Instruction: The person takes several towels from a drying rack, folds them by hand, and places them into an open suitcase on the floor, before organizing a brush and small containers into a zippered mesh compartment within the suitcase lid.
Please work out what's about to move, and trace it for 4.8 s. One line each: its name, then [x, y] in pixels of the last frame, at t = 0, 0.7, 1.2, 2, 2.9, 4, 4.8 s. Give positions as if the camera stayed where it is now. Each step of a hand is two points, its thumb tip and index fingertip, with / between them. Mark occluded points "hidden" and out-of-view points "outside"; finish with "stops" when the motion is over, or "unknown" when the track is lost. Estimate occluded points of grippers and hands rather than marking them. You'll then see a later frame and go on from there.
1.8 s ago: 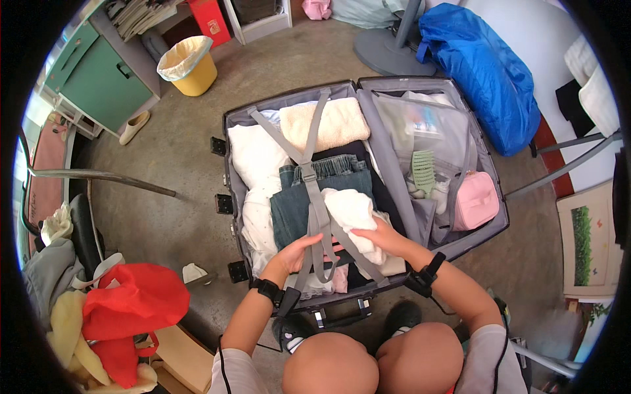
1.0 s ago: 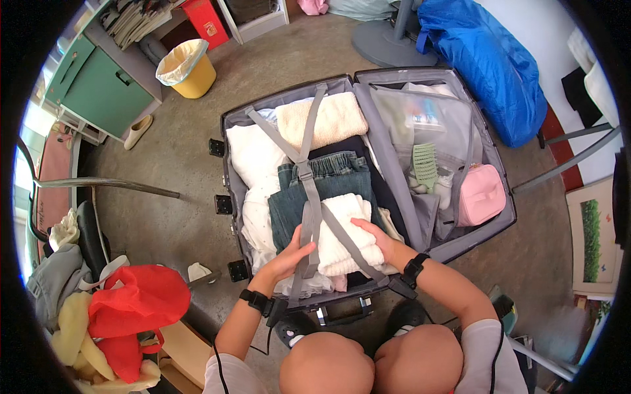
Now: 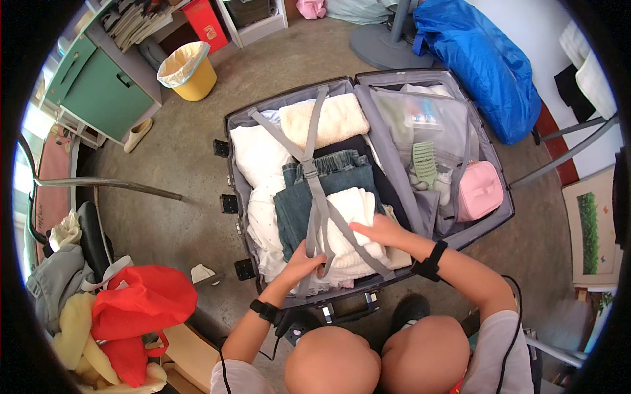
folded white towel: [351, 229] [348, 222] [345, 226] [337, 229] [331, 221] [335, 215] [335, 215]
green hairbrush: [425, 166] [425, 166] [425, 166] [425, 166] [425, 166] [425, 166] [459, 174]
left hand: [326, 254]/[321, 240] [307, 246]/[318, 255] [308, 231]/[320, 224] [312, 219]/[311, 212] [303, 237]/[315, 245] [344, 239]/[336, 202] [340, 238]/[336, 202]
right hand: [354, 228]/[365, 219] [344, 267]/[336, 256] [368, 222]/[367, 210] [352, 223]/[351, 210] [327, 261]/[327, 259] [435, 200]/[438, 193] [441, 184]/[447, 186]

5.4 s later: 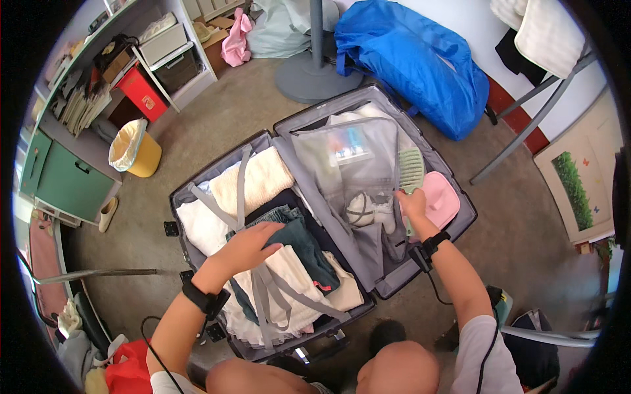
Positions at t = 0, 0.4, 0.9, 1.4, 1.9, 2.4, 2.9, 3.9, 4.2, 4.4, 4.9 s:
green hairbrush: [411, 181] [427, 145] [425, 124] [434, 140] [430, 152] [397, 150] [393, 159] [388, 164] [390, 160] [390, 156] [429, 141]
gray zippered mesh divider: [353, 179] [361, 176] [373, 173] [373, 176] [371, 175] [360, 174] [362, 171] [363, 173] stops
left hand: [280, 249]/[282, 228] [369, 239]/[368, 220] [391, 270]/[394, 253] [366, 254]/[364, 249] [369, 258]/[370, 251] [385, 174]/[382, 156] [380, 169]/[378, 162] [381, 177]/[377, 165] [380, 178]/[376, 174] [381, 175]/[375, 175] [354, 177]/[346, 180]
right hand: [398, 191]/[402, 195] [415, 156]/[420, 165] [425, 141]/[433, 141] [426, 155]/[429, 157] [419, 160]/[425, 161] [391, 166]/[391, 163] [388, 178]/[387, 172] [387, 180]/[383, 176] [385, 178]/[383, 175] [386, 174]/[389, 174] [418, 154]/[423, 159]

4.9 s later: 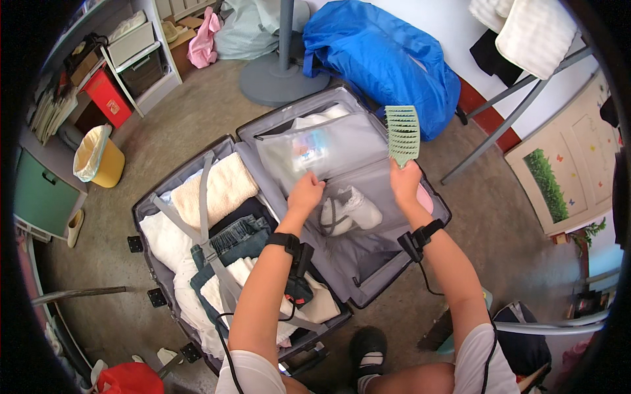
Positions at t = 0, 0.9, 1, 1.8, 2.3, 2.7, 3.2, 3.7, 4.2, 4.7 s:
green hairbrush: [402, 144] [420, 153] [414, 152] [357, 174] [354, 161] [340, 157] [332, 157] stops
left hand: [323, 183]/[314, 186] [314, 203]/[317, 186] [317, 199]/[320, 179] [314, 191]/[319, 166] [318, 194]/[323, 169] [317, 213]/[320, 195] [302, 201]/[300, 196] [303, 207]/[298, 196] [295, 205]/[293, 193] [294, 197]/[293, 193]
right hand: [391, 157]/[395, 162] [409, 161]/[417, 169] [407, 164]/[412, 171] [352, 173]/[352, 177] [349, 152]/[347, 151] [344, 143]/[343, 142] [334, 178]/[336, 179] [305, 200]/[300, 207] [309, 199]/[310, 203] [305, 196]/[308, 198]

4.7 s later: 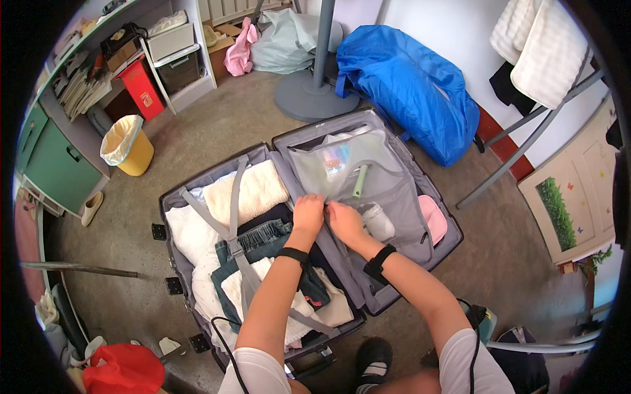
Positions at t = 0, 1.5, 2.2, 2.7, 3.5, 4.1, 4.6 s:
left hand: [319, 207]/[320, 204] [317, 210]/[317, 205] [321, 224]/[322, 209] [254, 217]/[253, 200] [236, 255]/[224, 257] [241, 253]/[228, 252] [239, 254]/[230, 251]
right hand: [331, 207]/[333, 209] [414, 184]/[416, 186] [422, 175]/[422, 176] [404, 193]/[415, 182] [399, 211]/[405, 198] [393, 213]/[398, 201] [390, 214]/[396, 203]

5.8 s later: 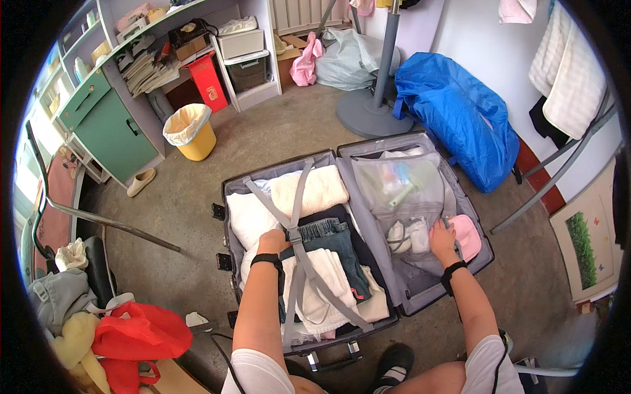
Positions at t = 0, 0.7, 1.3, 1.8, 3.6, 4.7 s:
left hand: [290, 245]/[280, 241] [291, 245]/[281, 241] [290, 244]/[280, 242] [282, 244]/[275, 240] stops

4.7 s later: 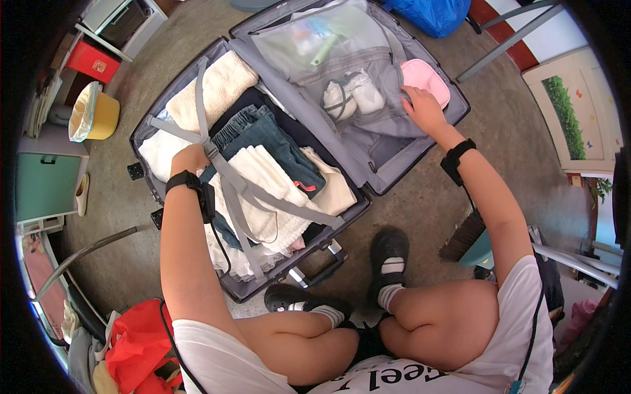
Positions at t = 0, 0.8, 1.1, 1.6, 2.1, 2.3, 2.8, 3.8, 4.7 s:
left hand: [205, 165]/[199, 161] [198, 164]/[194, 158] [194, 165]/[190, 162] [191, 169]/[187, 169] [216, 162]/[209, 162] [215, 160]/[212, 159] [224, 151]/[216, 160] stops

